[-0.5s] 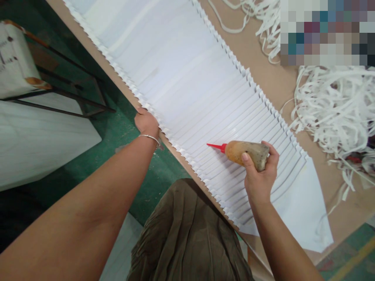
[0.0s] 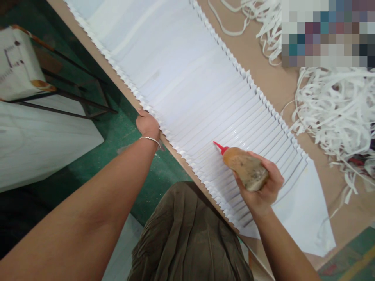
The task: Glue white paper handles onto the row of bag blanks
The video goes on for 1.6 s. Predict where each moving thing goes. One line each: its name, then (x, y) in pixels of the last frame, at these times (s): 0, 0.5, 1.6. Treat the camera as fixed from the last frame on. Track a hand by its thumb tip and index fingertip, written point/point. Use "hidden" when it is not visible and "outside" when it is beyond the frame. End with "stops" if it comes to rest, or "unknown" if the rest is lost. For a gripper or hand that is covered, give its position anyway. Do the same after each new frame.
glue bottle with red nozzle: (243, 166) (301, 111) (248, 143)
right hand: (231, 176)/(264, 161) (308, 106)/(322, 107) (247, 147)/(265, 135)

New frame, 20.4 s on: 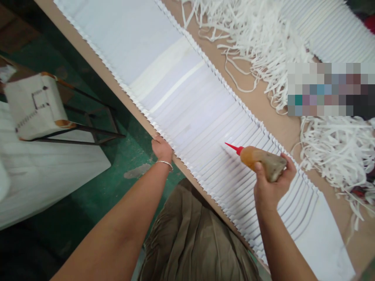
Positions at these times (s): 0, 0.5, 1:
glue bottle with red nozzle: (261, 161) (276, 150) (277, 119)
left hand: (155, 136)/(161, 139) (132, 116)/(140, 121) (130, 111)/(136, 118)
right hand: (255, 164)/(282, 156) (288, 149)/(289, 147) (283, 113)/(292, 114)

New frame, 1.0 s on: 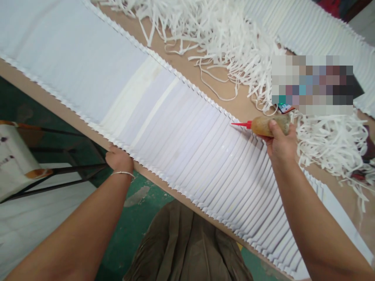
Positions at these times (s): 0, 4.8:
glue bottle with red nozzle: (268, 126) (259, 129)
right hand: (273, 121)/(282, 118) (261, 128)/(274, 123)

